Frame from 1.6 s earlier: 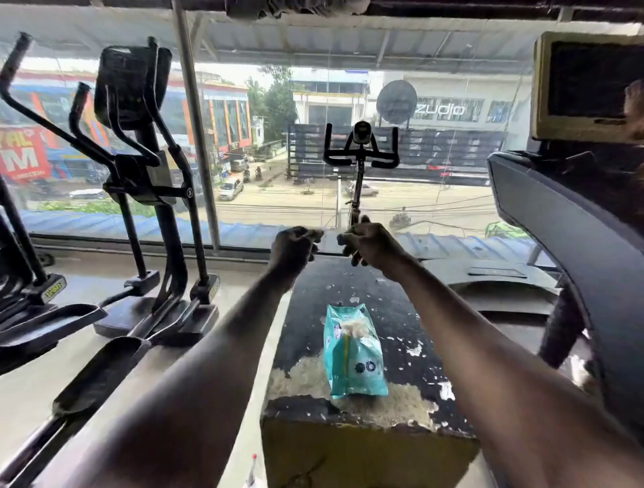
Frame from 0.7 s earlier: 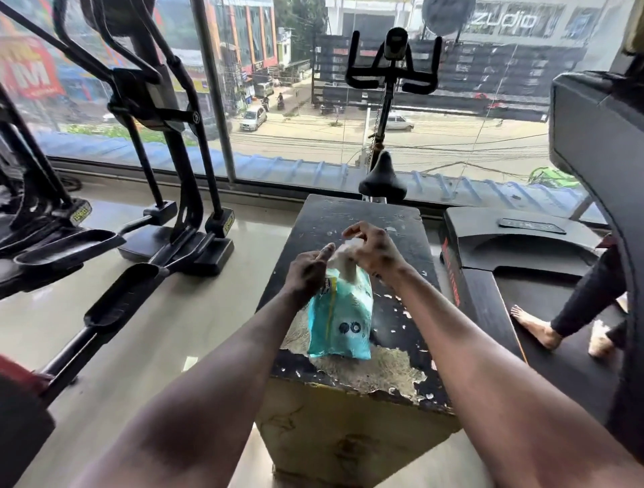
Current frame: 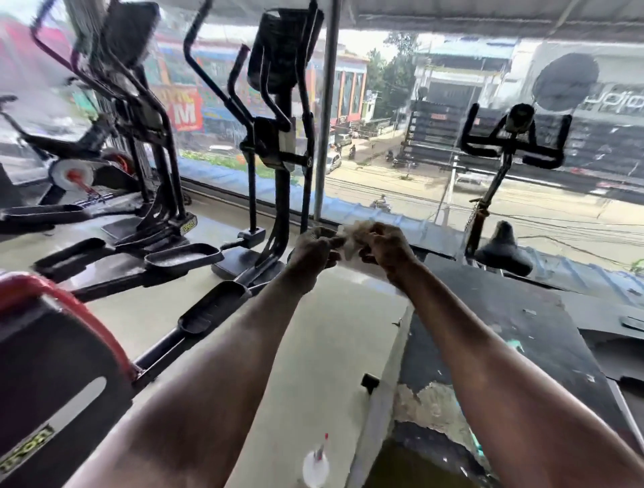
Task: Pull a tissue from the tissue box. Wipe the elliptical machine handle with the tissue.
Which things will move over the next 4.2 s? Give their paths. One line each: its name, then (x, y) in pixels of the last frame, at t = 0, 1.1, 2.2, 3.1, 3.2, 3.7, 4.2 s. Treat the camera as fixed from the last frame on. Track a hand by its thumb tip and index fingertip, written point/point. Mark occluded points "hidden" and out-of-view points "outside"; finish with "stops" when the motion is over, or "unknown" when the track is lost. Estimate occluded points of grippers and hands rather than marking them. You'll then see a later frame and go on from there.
white tissue: (351, 239) (266, 111) (312, 13) (302, 9) (299, 12) hidden hidden
left hand: (343, 242)/(339, 240) (265, 114)/(263, 100) (298, 17)/(299, 13) (293, 1)/(307, 7) outside/(308, 6) stops
right hand: (353, 232)/(350, 237) (274, 116)/(270, 111) (315, 14)/(312, 13) (305, 9)/(304, 8) (304, 14)/(302, 12) (304, 13)/outside (305, 9)/(308, 10)

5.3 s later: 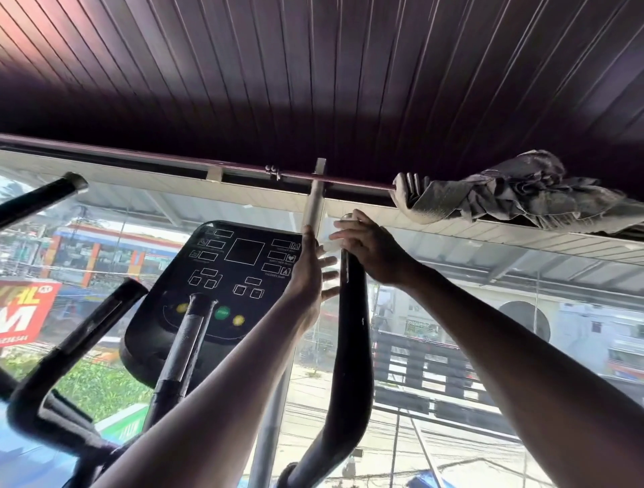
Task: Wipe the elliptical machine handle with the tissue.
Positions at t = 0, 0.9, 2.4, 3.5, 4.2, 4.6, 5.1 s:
white tissue: (342, 229) (337, 250) (351, 251) (342, 283) (362, 261) (360, 272) (360, 334)
left hand: (308, 229)/(333, 246) (307, 231)/(340, 247) (312, 238)/(345, 256) (313, 236)/(340, 254) (327, 235)/(355, 257) (329, 239)/(350, 261) (319, 257)/(341, 279)
right hand: (340, 246)/(329, 251) (339, 250)/(331, 256) (345, 277)/(327, 275) (353, 278)/(337, 277) (364, 266)/(366, 274) (369, 285)/(364, 283) (371, 339)/(356, 326)

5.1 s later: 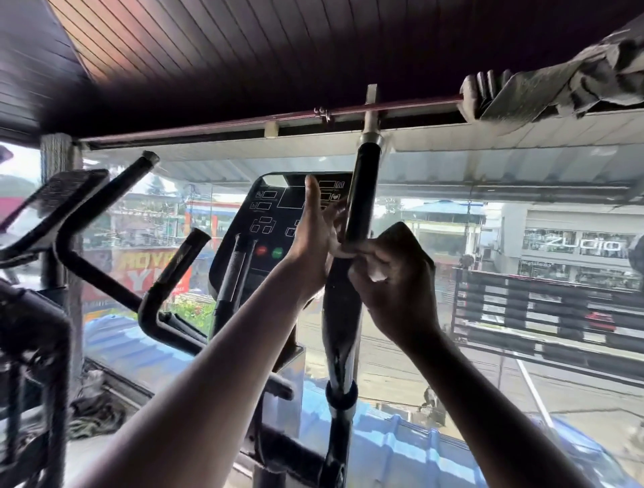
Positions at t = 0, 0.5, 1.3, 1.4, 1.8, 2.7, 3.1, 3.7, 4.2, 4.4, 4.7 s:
white tissue: (347, 251) (331, 272) (310, 303) (314, 282) (309, 292) (338, 320) (343, 343) (354, 364) (340, 368) (338, 389) (339, 396)
left hand: (311, 182)/(352, 204) (285, 198)/(339, 216) (268, 251)/(329, 263) (266, 257)/(324, 266) (272, 270)/(319, 280) (323, 311)/(339, 291) (317, 330)/(338, 309) (324, 345)/(335, 319) (321, 348)/(344, 332) (323, 361)/(344, 350) (324, 373)/(341, 363)
right hand: (358, 254)/(344, 243) (353, 268)/(336, 251) (331, 305)/(319, 293) (336, 282)/(323, 272) (329, 292)/(322, 282) (334, 313)/(350, 306) (338, 311)/(330, 316) (322, 324)/(322, 321) (327, 324)/(319, 337) (328, 323)/(321, 342) (335, 321)/(315, 346)

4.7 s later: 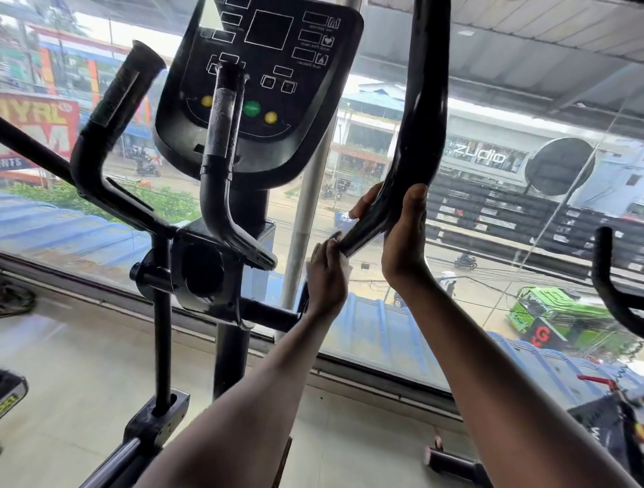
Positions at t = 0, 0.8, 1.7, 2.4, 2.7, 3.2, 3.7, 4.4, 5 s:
white tissue: (343, 262) hidden (341, 263) (360, 256) (366, 253) (378, 224) (408, 158) (435, 174) (400, 199)
left hand: (331, 241)/(344, 233) (326, 247)/(335, 245) (327, 229)/(350, 235) (346, 205)/(372, 222) (350, 196)/(387, 218) (360, 169)/(394, 196) (387, 110)/(413, 155) (443, 89)/(399, 125) (378, 122)/(353, 134)
right hand: (415, 176)/(362, 207) (413, 178)/(360, 207) (334, 261)/(346, 262) (350, 248)/(371, 257) (360, 242)/(370, 253) (388, 222)/(390, 227) (427, 173)/(426, 160) (433, 183)/(431, 166) (389, 219)/(388, 195)

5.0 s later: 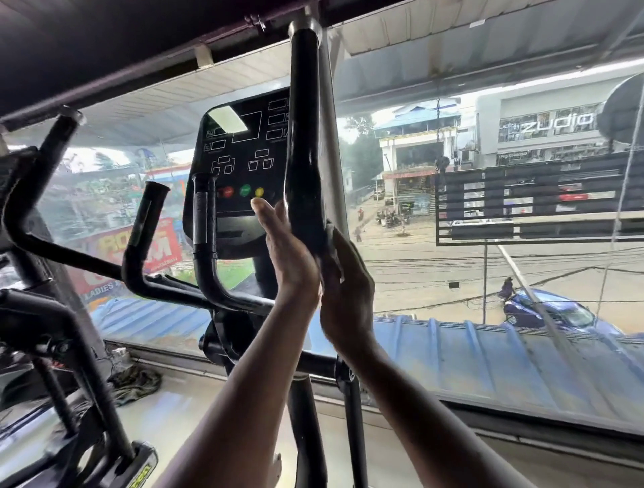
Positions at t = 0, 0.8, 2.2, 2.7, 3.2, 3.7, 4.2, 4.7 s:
white tissue: (330, 236) (339, 282) (398, 268) (355, 240) (325, 244) (326, 268) (315, 268) (330, 249)
left hand: (253, 194)/(284, 195) (301, 265)/(323, 257) (387, 262)/(388, 259) (351, 239)/(355, 233) (329, 237)/(325, 230) (330, 269)/(328, 269) (319, 264)/(303, 260) (319, 250)/(301, 259)
right hand: (325, 257)/(319, 237) (342, 302)/(333, 271) (399, 265)/(398, 254) (356, 241)/(357, 239) (325, 259)/(322, 254) (333, 268)/(330, 282) (320, 258)/(306, 274) (347, 253)/(319, 255)

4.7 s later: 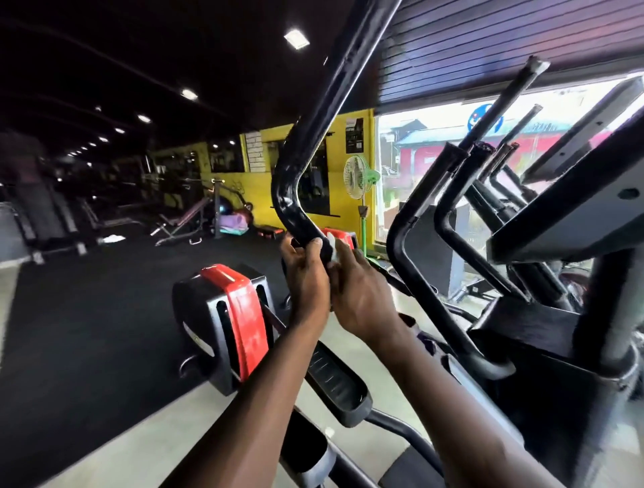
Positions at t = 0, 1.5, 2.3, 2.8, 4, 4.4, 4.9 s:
white tissue: (331, 248) (306, 147) (334, 105) outside outside outside outside
left hand: (318, 238)/(305, 230) (294, 127)/(310, 126) (320, 54)/(338, 82) outside/(372, 29) outside/(387, 12) outside/(382, 1) outside/(360, 18)
right hand: (328, 262)/(329, 246) (317, 156)/(313, 146) (334, 112)/(328, 97) (386, 10)/outside outside outside outside

